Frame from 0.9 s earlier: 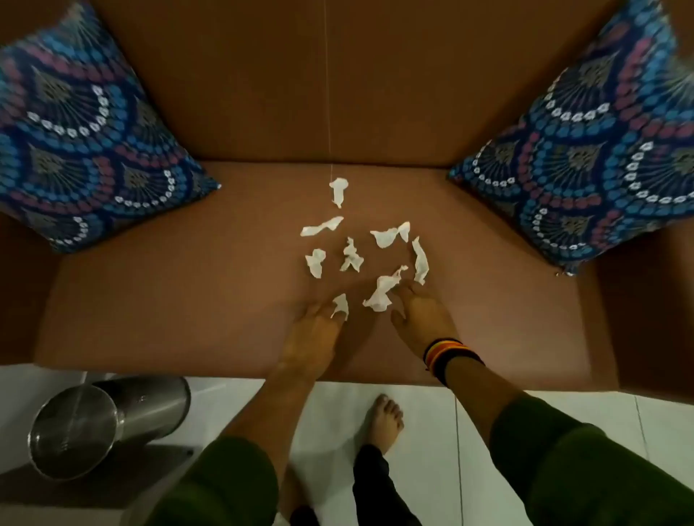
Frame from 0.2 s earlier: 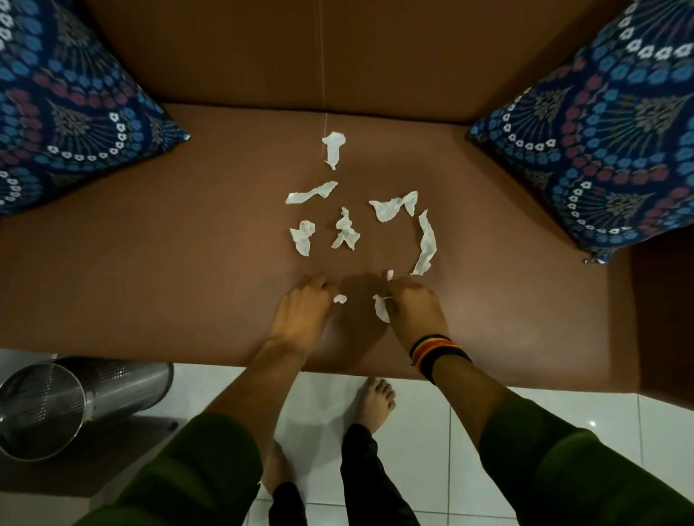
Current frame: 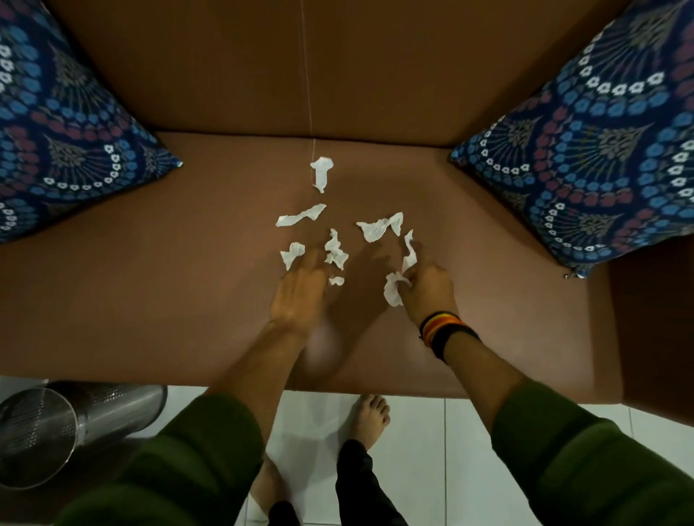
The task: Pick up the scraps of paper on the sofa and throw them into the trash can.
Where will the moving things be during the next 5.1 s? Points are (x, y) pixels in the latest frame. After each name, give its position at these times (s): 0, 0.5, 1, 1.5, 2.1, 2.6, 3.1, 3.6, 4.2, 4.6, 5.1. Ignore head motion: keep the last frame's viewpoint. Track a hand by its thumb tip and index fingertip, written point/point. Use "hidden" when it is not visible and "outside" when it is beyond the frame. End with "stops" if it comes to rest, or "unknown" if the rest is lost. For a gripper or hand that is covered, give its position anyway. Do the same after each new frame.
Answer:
white paper scrap: (336, 281) (353, 273) (273, 315) (26, 445) outside hidden hidden hidden hidden hidden hidden
white paper scrap: (394, 289) (399, 296) (321, 318) (77, 412) (10, 448) hidden hidden hidden hidden hidden hidden
white paper scrap: (410, 252) (404, 275) (323, 291) (70, 395) (2, 431) hidden hidden hidden hidden hidden hidden
white paper scrap: (292, 255) (292, 255) (292, 255) (292, 255) (292, 255) (292, 255) (292, 255) (295, 247) (299, 236) (266, 257) (46, 408)
white paper scrap: (380, 227) (380, 227) (380, 227) (380, 227) (380, 227) (380, 227) (380, 227) (367, 239) (325, 187) (327, 245) (92, 370)
white paper scrap: (300, 216) (300, 216) (300, 216) (300, 216) (300, 216) (300, 216) (300, 216) (300, 216) (313, 212) (274, 238) (41, 381)
white paper scrap: (321, 174) (321, 174) (321, 174) (321, 174) (321, 174) (321, 174) (321, 174) (321, 174) (323, 161) (319, 212) (64, 341)
left hand: (318, 283)/(325, 269) (326, 275)/(342, 271) (261, 324)/(268, 305) (0, 454)/(21, 430) outside outside (226, 297)/(216, 258) (292, 272)/(299, 251) (301, 218)/(298, 211) (256, 252)/(255, 246) (10, 409)/(29, 408)
right hand: (405, 278)/(411, 245) (411, 284)/(403, 280) (336, 305)/(336, 317) (89, 403)/(79, 407) (8, 448)/(11, 425) (31, 420)/outside (288, 278)/(291, 228) (363, 243)/(366, 224) (324, 181)/(320, 166) (325, 232)/(316, 227) (65, 363)/(61, 364)

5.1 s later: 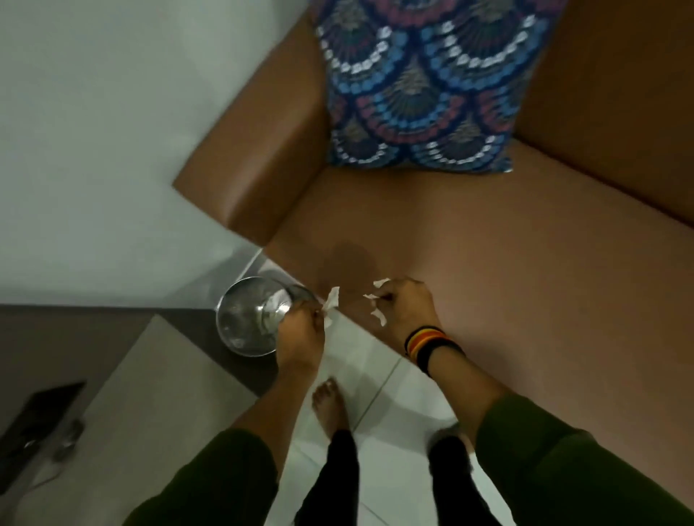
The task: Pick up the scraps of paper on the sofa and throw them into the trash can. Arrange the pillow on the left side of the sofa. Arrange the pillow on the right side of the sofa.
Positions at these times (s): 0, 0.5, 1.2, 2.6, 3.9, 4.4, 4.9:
white paper scrap: (378, 314) (269, 325) hidden hidden hidden hidden hidden
white paper scrap: (332, 298) (245, 316) hidden hidden hidden hidden hidden
white paper scrap: (381, 283) (252, 301) hidden hidden hidden hidden hidden
blue patterned pillow: (425, 76) (425, 76) (425, 76) (549, 90) (581, 132) stops
left hand: (314, 310)/(319, 315) (233, 322)/(238, 326) (299, 215)/(284, 185) (537, 89)/(500, 57) outside outside outside
right hand: (378, 303)/(372, 301) (254, 309)/(256, 310) (345, 209)/(378, 168) (604, 132)/(660, 123) outside outside outside

